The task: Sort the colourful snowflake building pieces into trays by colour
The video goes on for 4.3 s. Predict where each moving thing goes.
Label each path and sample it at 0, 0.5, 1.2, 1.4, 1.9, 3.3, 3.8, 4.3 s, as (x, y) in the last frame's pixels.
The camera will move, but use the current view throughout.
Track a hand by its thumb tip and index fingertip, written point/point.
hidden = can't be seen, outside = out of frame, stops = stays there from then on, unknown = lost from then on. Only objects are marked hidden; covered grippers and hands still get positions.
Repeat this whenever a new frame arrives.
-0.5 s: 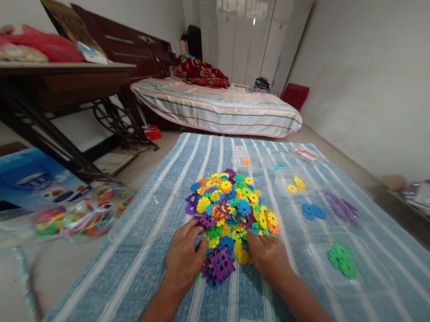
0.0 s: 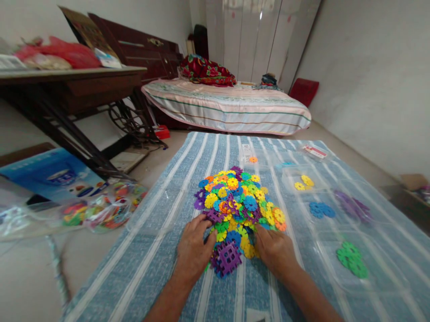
purple square lattice piece: (229, 257) (229, 257) (229, 257) (229, 257) (229, 257) (280, 230) hidden hidden
lime snowflake piece: hidden (257, 234) (175, 198) (179, 197) (190, 203) stops
purple gear piece: hidden hidden hidden hidden hidden (228, 261) (228, 261) (223, 269)
green snowflake piece: hidden hidden (200, 268) (200, 268) (200, 268) hidden (210, 257) (199, 259)
left hand: (212, 230)/(212, 225) (223, 235)/(224, 227) (168, 197)/(173, 195) (171, 198)/(175, 195) (191, 216)/(191, 214) unknown
right hand: (260, 233)/(255, 228) (262, 231)/(258, 240) (255, 246)/(250, 249) (252, 250)/(248, 256) (263, 237)/(258, 240) (293, 228)/(293, 233) unknown

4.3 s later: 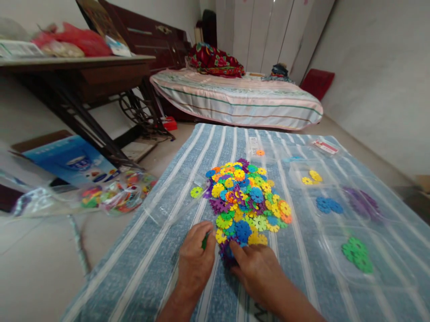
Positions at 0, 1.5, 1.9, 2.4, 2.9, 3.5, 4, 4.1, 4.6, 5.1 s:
green snowflake piece: (205, 241) (217, 255) (217, 255) (217, 255) (217, 255) (214, 262) (230, 260) hidden hidden hidden
blue snowflake piece: hidden (228, 253) (229, 253) (228, 249) (334, 207) hidden hidden hidden hidden hidden
left hand: (211, 231)/(214, 228) (215, 232)/(219, 229) (214, 231)/(217, 228) (214, 231)/(217, 229) (216, 230)/(218, 229) (214, 231)/(217, 229) (216, 232)/(219, 230) (217, 232)/(219, 230) stops
right hand: (235, 266)/(231, 248) (257, 256)/(253, 256) (233, 264)/(231, 256) (231, 257)/(231, 256) (323, 208)/(321, 206) (214, 267)/(215, 250) (242, 263)/(239, 270) (270, 256)/(266, 258) (296, 248)/(294, 243) (259, 242)/(264, 242)

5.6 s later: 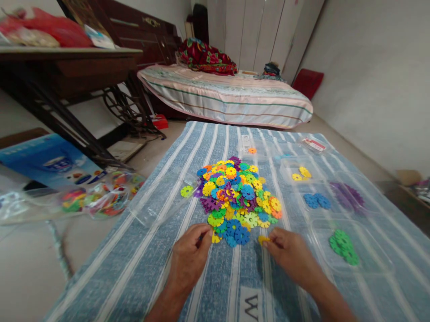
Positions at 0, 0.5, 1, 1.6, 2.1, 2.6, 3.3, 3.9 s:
yellow snowflake piece: (264, 240) (303, 168) stops
blue snowflake piece: (242, 236) (242, 236) (241, 237) (255, 227) hidden hidden hidden hidden
blue snowflake piece: hidden hidden hidden (233, 230) (233, 230) (235, 234) (288, 236) (342, 239)
right hand: (265, 239)/(272, 250) (295, 188)/(296, 189) (249, 232)/(246, 227) (261, 225)/(259, 229) (258, 226)/(254, 222) (239, 239)/(235, 228) (330, 228)/(333, 226) (232, 248)/(232, 240)

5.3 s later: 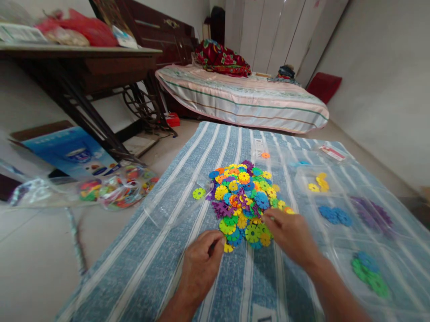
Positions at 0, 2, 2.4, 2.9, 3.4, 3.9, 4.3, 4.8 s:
lime snowflake piece: (252, 233) hidden (246, 251) (200, 193) (199, 191) (194, 192) stops
left hand: (222, 239)/(227, 242) (224, 240)/(228, 241) (237, 250)/(240, 242) (199, 191)/(202, 192) (197, 183)/(195, 183) (222, 220)/(223, 222) (222, 223)/(222, 227) (222, 225)/(224, 227)

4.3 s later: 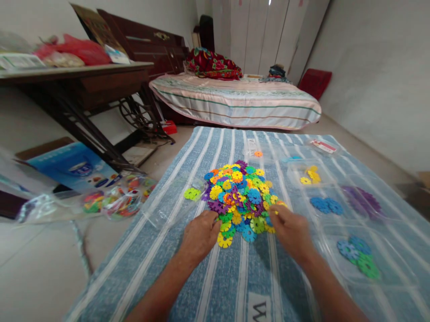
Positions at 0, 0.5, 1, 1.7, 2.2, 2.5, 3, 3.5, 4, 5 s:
yellow snowflake piece: (224, 240) (224, 240) (224, 240) (224, 240) (225, 242) (223, 234) (297, 180) hidden hidden hidden
green snowflake piece: hidden hidden hidden hidden hidden (226, 217) (226, 217) (225, 219) (224, 227) (355, 217)
right hand: (273, 211)/(268, 211) (240, 226)/(236, 219) (248, 233)/(243, 230) (232, 246)/(232, 244) (228, 259)/(224, 248) (228, 244)/(223, 240) (295, 187)/(297, 190) (230, 229)/(231, 225) (230, 233)/(229, 231) (361, 218)/(367, 220)

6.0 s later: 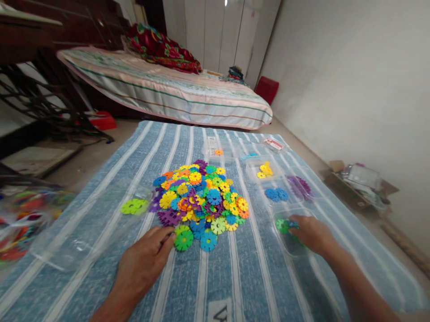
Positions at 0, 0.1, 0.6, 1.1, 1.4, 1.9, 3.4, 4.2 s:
blue snowflake piece: (300, 227) (300, 227) (300, 227) (302, 222) (303, 219) hidden hidden hidden
blue snowflake piece: (292, 224) (292, 226) (299, 189) (274, 187) (274, 187) hidden hidden hidden
light blue snowflake piece: (208, 241) (208, 241) (208, 241) (208, 241) (208, 241) (208, 241) (208, 241) (199, 236)
green snowflake piece: (183, 240) (183, 240) (183, 240) (183, 240) (183, 240) (183, 240) (298, 232) hidden
left hand: (175, 235)/(176, 234) (175, 235)/(176, 233) (175, 234)/(176, 233) (175, 235)/(176, 234) (175, 235)/(176, 234) (174, 238)/(177, 238) (182, 244)/(179, 241) (184, 249)/(183, 242)
right hand: (294, 228)/(290, 223) (294, 229)/(293, 229) (307, 196)/(309, 202) (296, 219)/(301, 222) (305, 215)/(309, 224) (275, 216)/(274, 216) (292, 236)/(290, 228) (198, 246)/(197, 253)

